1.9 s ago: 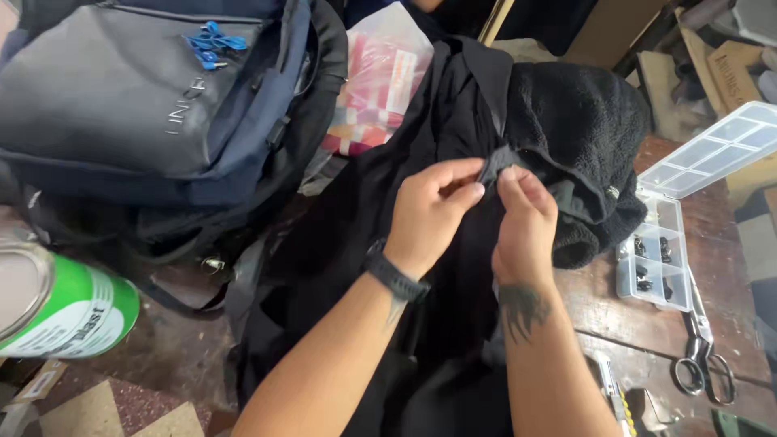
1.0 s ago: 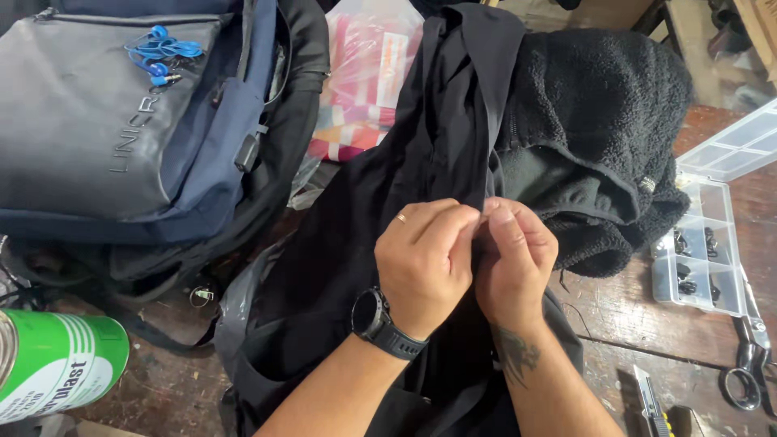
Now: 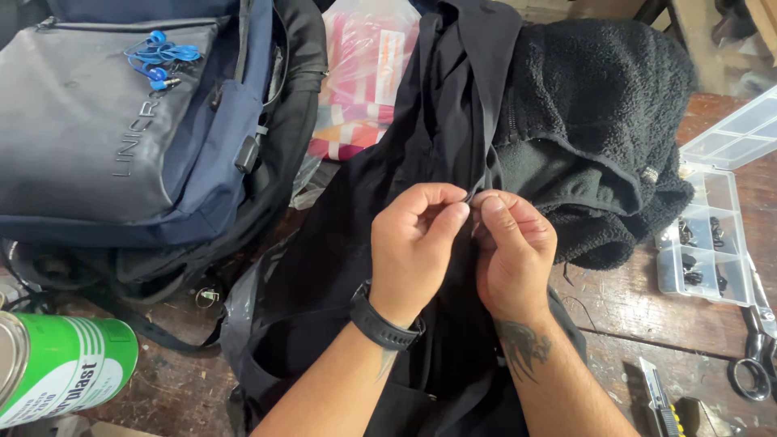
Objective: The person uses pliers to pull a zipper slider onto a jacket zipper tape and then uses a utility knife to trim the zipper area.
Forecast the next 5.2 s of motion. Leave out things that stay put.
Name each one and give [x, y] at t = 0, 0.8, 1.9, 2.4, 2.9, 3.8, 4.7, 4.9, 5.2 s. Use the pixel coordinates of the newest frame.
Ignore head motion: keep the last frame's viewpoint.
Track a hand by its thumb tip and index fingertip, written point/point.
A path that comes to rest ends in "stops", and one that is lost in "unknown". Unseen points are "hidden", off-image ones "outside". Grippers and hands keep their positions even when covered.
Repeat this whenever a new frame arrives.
black jacket: [437, 233] [422, 260] [436, 301] [440, 317] [445, 318] [443, 294] [445, 281] stops
yellow and black utility knife: [662, 407] [662, 407] [662, 407] [662, 407] [662, 407] [665, 425] [536, 248] [540, 250] [535, 256]
left hand: [461, 202]/[462, 197] [446, 195]/[450, 190] [467, 210]/[469, 201] [474, 219]/[479, 213] [469, 218]/[473, 213] [471, 219]/[473, 213] [478, 224]/[485, 220] [486, 224]/[489, 221] [477, 224]/[485, 225]
right hand: [490, 199]/[481, 200] [436, 267]/[438, 269] [411, 327]/[423, 324] [411, 351]/[429, 329] [417, 360]/[440, 322] [650, 434]/[683, 402] [502, 221]/[514, 214] [505, 223]/[516, 214] [495, 229]/[512, 217]

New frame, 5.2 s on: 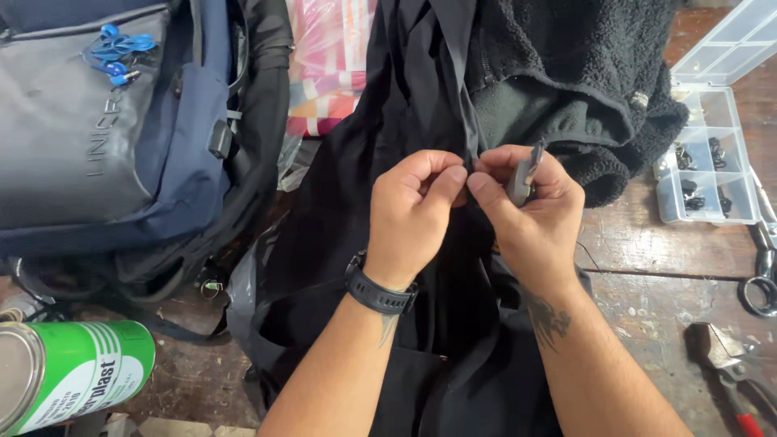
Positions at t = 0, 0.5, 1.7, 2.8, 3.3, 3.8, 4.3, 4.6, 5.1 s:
yellow and black utility knife: [518, 194] [522, 196] [529, 196] [530, 236] [499, 234] [499, 229] [493, 232] stops
left hand: [457, 170]/[466, 171] [465, 170]/[473, 171] [479, 172]/[478, 177] [468, 171]/[474, 174] [475, 174]/[481, 183] stops
right hand: [476, 173]/[491, 159] [482, 173]/[493, 162] [493, 179]/[499, 162] [504, 236]/[522, 194] [495, 240]/[502, 193] [494, 238]/[502, 192] [484, 237]/[500, 192] stops

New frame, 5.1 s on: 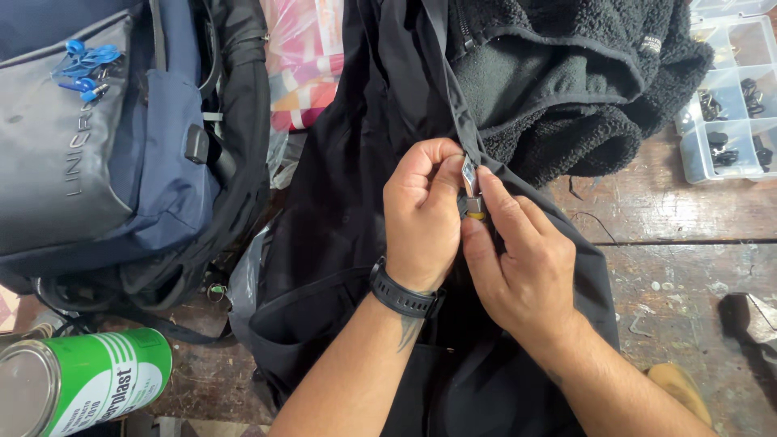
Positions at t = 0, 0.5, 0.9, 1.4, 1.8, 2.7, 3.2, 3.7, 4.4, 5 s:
black jacket: [437, 226] [436, 226] [437, 224] [437, 225] [434, 224] [433, 228] [435, 229] [438, 228] [425, 223] [421, 221]
yellow and black utility knife: [476, 215] [476, 213] [475, 212] [470, 213] [472, 210] [474, 216] [475, 213] [472, 212] [526, 164] [504, 174]
left hand: [457, 158]/[465, 167] [450, 157]/[460, 168] [451, 158]/[460, 168] [448, 157]/[456, 165] [446, 156]/[455, 166] [448, 156]/[457, 171] [450, 157]/[459, 169] [446, 157]/[456, 167] [438, 152]/[447, 147] [441, 148]/[462, 118]
right hand: [473, 219]/[486, 168] [475, 219]/[483, 169] [475, 218]/[482, 171] [469, 216]/[477, 168] [469, 217]/[478, 167] [476, 219]/[480, 169] [475, 218]/[481, 168] [473, 218]/[476, 169] [467, 152]/[485, 136] [476, 151]/[488, 132]

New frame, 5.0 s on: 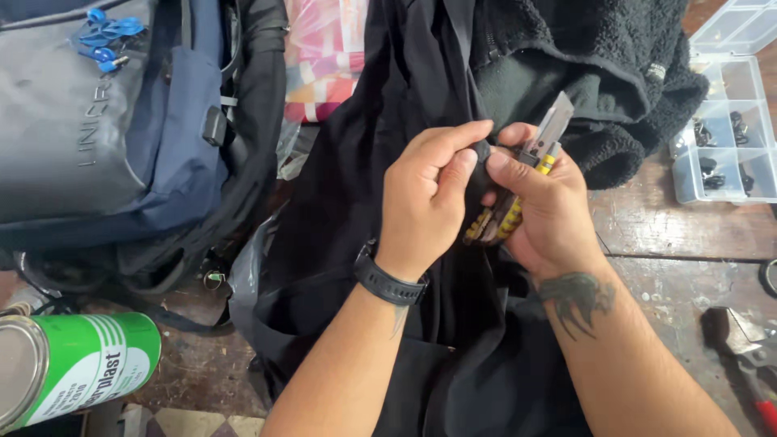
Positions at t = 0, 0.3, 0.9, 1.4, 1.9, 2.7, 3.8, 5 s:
black jacket: [437, 221] [441, 224] [450, 227] stops
yellow and black utility knife: [518, 182] [535, 197] [507, 230] [506, 235] [508, 238] [539, 189] [556, 183] [558, 183]
left hand: [465, 152]/[488, 126] [462, 153]/[469, 128] [474, 156]/[481, 133] [474, 159]/[482, 135] [472, 160]/[480, 136] [491, 175]/[478, 140] [464, 179]/[495, 140] [472, 184]/[493, 140]
right hand: [494, 158]/[506, 142] [525, 161]/[518, 142] [511, 205]/[511, 166] [509, 201]/[506, 162] [510, 200]/[499, 164] [542, 201]/[527, 158] [529, 186]/[516, 180] [527, 184]/[519, 179]

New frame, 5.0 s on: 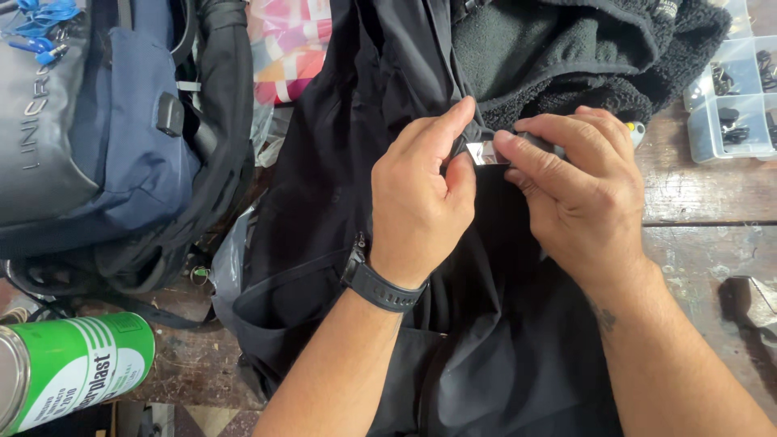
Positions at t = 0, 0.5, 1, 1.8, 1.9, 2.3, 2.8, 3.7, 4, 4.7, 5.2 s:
yellow and black utility knife: [546, 146] [552, 145] [548, 145] [549, 149] [548, 149] [545, 150] [531, 153] stops
left hand: [451, 154]/[469, 101] [456, 156]/[473, 103] [458, 152]/[472, 103] [456, 149]/[466, 100] [456, 151]/[466, 101] [455, 151]/[464, 100] [459, 144]/[458, 98] [466, 151]/[460, 107] stops
right hand: [513, 150]/[502, 145] [516, 144]/[504, 141] [518, 146]/[503, 141] [515, 154]/[502, 144] [515, 154]/[501, 143] [511, 156]/[501, 141] [504, 162]/[500, 139] [497, 170]/[497, 142] [499, 166]/[499, 142] stops

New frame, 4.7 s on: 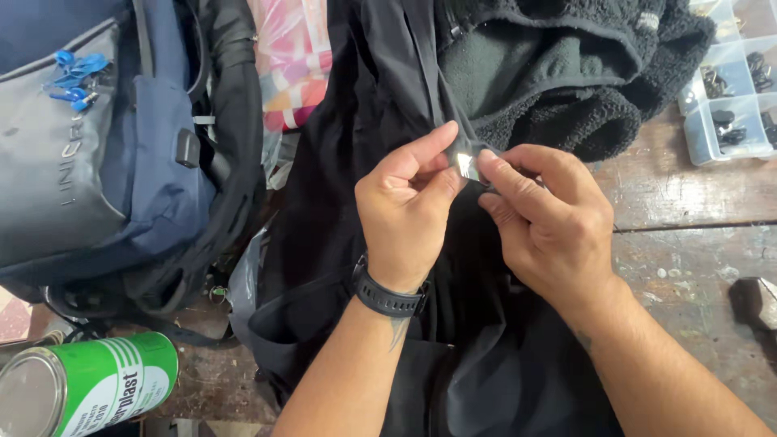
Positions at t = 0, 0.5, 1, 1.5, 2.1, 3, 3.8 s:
yellow and black utility knife: [520, 176] [519, 173] [557, 182] [542, 181] [526, 203] [512, 177] [511, 175]
left hand: [459, 167]/[450, 127] [458, 167]/[448, 127] [475, 164]/[459, 119] [465, 166]/[475, 120] [479, 168]/[490, 198] [459, 161]/[475, 192] [459, 166]/[473, 193]
right hand: [490, 184]/[487, 159] [496, 183]/[488, 158] [507, 166]/[506, 152] [505, 156]/[504, 167] [504, 165]/[509, 179] [509, 185]/[503, 151] [509, 179]/[503, 148]

